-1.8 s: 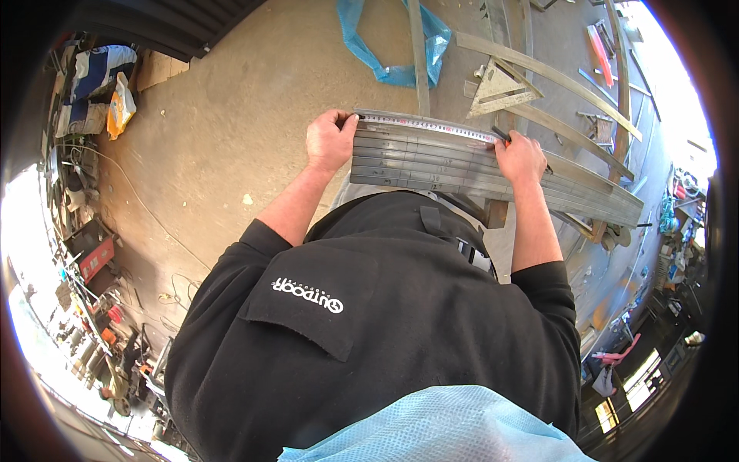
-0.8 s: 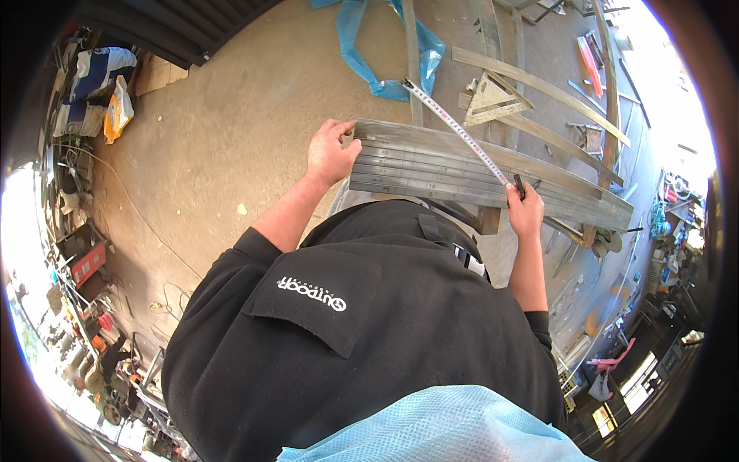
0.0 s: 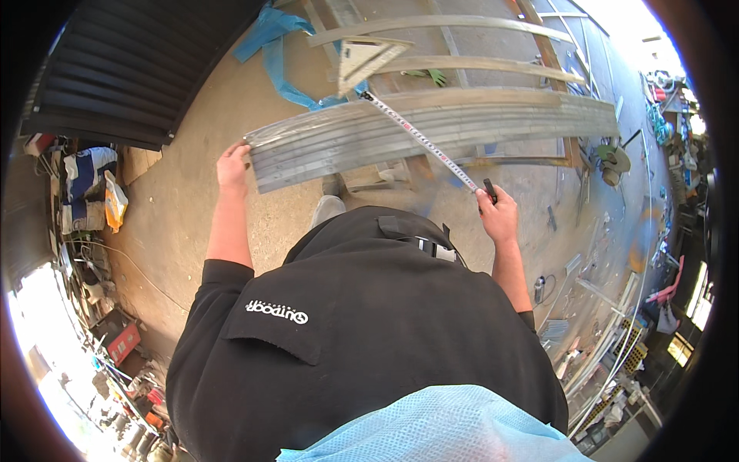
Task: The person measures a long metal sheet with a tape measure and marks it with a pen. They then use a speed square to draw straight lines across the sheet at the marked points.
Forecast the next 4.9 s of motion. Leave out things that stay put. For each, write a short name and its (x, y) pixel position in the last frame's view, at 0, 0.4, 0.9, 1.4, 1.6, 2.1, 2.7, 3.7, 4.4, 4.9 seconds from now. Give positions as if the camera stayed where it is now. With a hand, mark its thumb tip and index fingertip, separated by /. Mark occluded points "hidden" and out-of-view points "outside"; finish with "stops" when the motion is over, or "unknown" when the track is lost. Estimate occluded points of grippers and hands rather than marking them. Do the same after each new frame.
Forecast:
orange tape measure: (433, 148) (475, 196) (470, 200) (434, 176) stops
black marker pen: (491, 192) (515, 237) (514, 239) (491, 213) (488, 212) (488, 208) (486, 209) stops
left hand: (245, 146)/(245, 141) (235, 147)/(223, 149) (241, 136)/(228, 141) (264, 144)/(256, 145) (268, 147)/(259, 148) stops
right hand: (478, 189)/(480, 197) (505, 235)/(505, 246) (504, 239)/(504, 247) (478, 215)/(481, 225) (476, 213)/(479, 223) (476, 210)/(477, 218) (474, 211)/(476, 220) stops

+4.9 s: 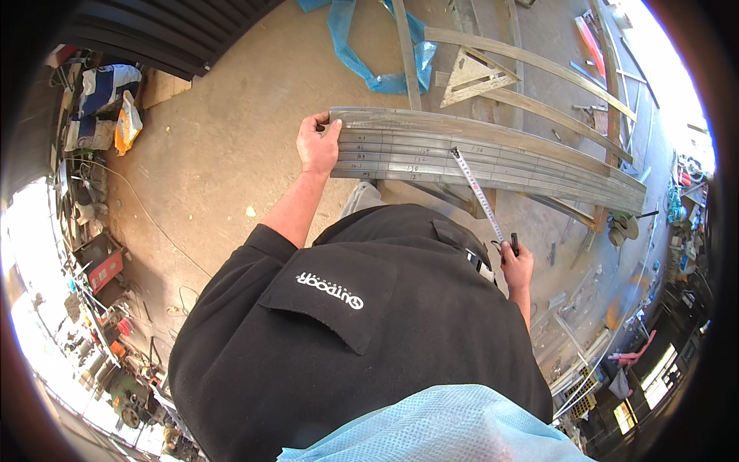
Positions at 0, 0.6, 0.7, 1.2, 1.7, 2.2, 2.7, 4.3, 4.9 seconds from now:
orange tape measure: (484, 201) (486, 214) (486, 216) (486, 222) (485, 221) (483, 217) (481, 208) (521, 181) (538, 199)
black marker pen: (514, 245) (511, 258) (510, 260) (507, 265) (507, 263) (507, 259) (513, 248) (559, 229) (589, 210)
left hand: (338, 123)/(328, 117) (331, 115)/(326, 110) (330, 113)/(326, 110) (330, 112)/(326, 108) (322, 114)/(320, 112) (319, 189)/(312, 191) (348, 205)/(339, 207) (483, 205)/(479, 206) (503, 193)/(495, 192)
right hand: (504, 242)/(503, 252) (502, 255)/(499, 265) (501, 257)/(499, 267) (498, 262)/(496, 270) (498, 260)/(495, 269) (497, 257)/(495, 266) (503, 247)/(503, 257) (546, 227)/(544, 219) (578, 208)/(577, 206)

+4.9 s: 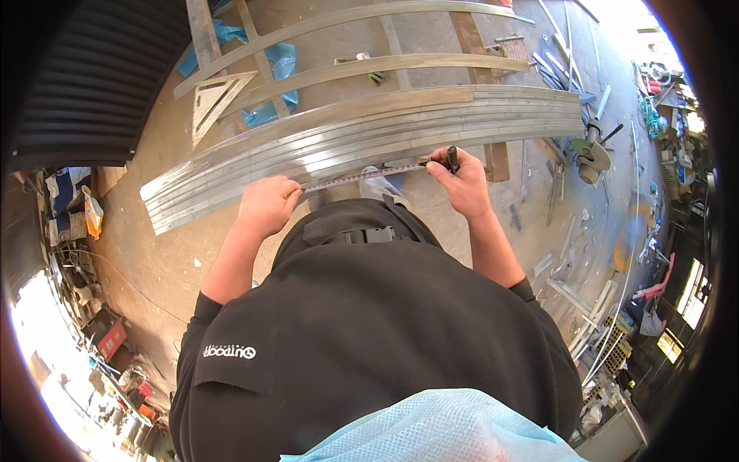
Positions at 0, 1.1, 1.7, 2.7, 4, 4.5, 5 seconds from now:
orange tape measure: (352, 178) (396, 105) stops
black marker pen: (453, 158) (463, 89) (465, 91) (464, 98) stops
left hand: (299, 191)/(297, 192) (338, 118)/(328, 119) stops
right hand: (430, 163)/(431, 160) (461, 97)/(467, 100) (461, 96)/(467, 101) (462, 110)/(458, 92) stops

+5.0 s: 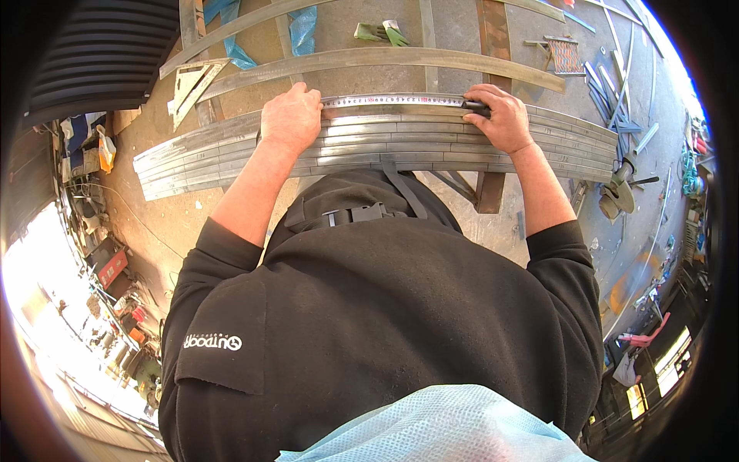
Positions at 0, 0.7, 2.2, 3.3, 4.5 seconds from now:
orange tape measure: (381, 99) (381, 100) (389, 102) (397, 93) (202, 141)
black marker pen: (477, 107) (477, 108) (485, 114) (545, 116) (242, 138)
left hand: (319, 107)/(309, 107) (319, 107)/(310, 107) (314, 109)/(306, 110) (312, 112)/(306, 114) (181, 184)/(180, 181)
right hand: (467, 116)/(469, 97) (467, 116)/(469, 97) (475, 122)/(477, 101) (510, 110)/(520, 93) (243, 142)/(245, 138)

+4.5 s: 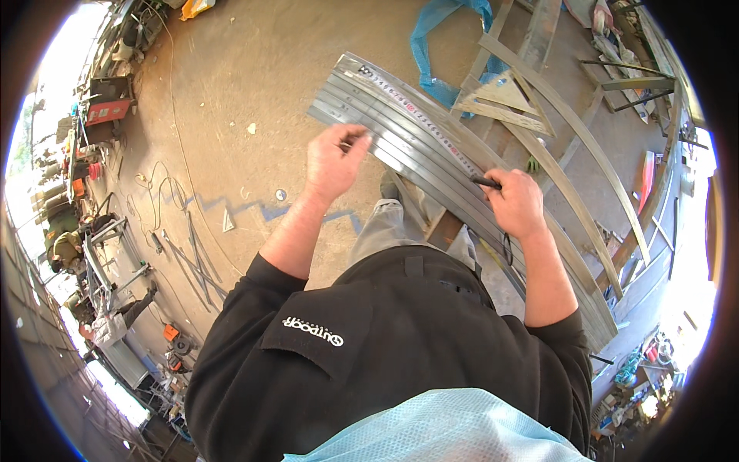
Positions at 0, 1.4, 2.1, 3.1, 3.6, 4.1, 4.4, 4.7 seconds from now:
orange tape measure: (433, 129) (405, 101) (406, 101) (480, 267) (558, 289) (584, 306) (585, 310) (590, 313)
black marker pen: (486, 182) (467, 146) (465, 143) (476, 247) (559, 278) (591, 298) (596, 312) (595, 320)
triangular speed square: (506, 100) (506, 100) (506, 100) (506, 100) (506, 100) (491, 86) stops
left hand: (368, 140)/(365, 133) (350, 66)/(344, 67) (350, 64)/(344, 66) (386, 114)/(387, 110) (495, 210)/(495, 193) (470, 69)/(472, 51) (486, 67)/(489, 67) (494, 52)/(497, 55)
right hand: (487, 188)/(487, 184) (473, 152)/(477, 152) (473, 149)/(477, 152) (457, 271)/(469, 242) (551, 286)/(562, 284) (583, 295)/(591, 303) (588, 305)/(599, 313) (589, 310)/(595, 317)

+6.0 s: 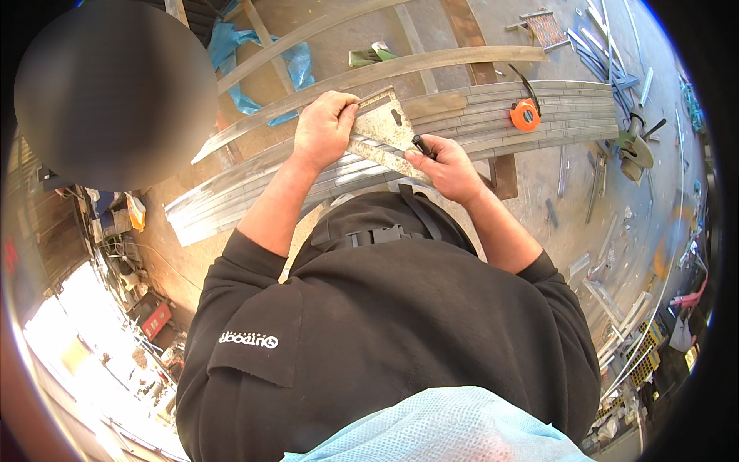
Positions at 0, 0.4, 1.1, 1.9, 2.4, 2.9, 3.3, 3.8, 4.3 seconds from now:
black marker pen: (424, 148) (504, 142) (489, 127) (462, 120) (453, 124) (432, 136) (429, 136) (430, 133) (446, 140)
triangular speed square: (383, 131) (392, 139) stops
left hand: (355, 110)/(356, 104) (367, 112)/(367, 109) (367, 115)/(369, 111) (365, 117)/(368, 113) (366, 117)/(366, 112) (376, 128)/(370, 113) (383, 133)/(371, 111) (383, 133)/(371, 111) (373, 123)/(370, 112)
right hand: (408, 153)/(405, 151) (503, 115)/(478, 126) (478, 113)/(466, 121) (444, 114)/(441, 114) (435, 122)/(436, 115) (424, 134)/(424, 120) (420, 135)/(421, 120) (421, 133)/(422, 120) (435, 137)/(436, 125)

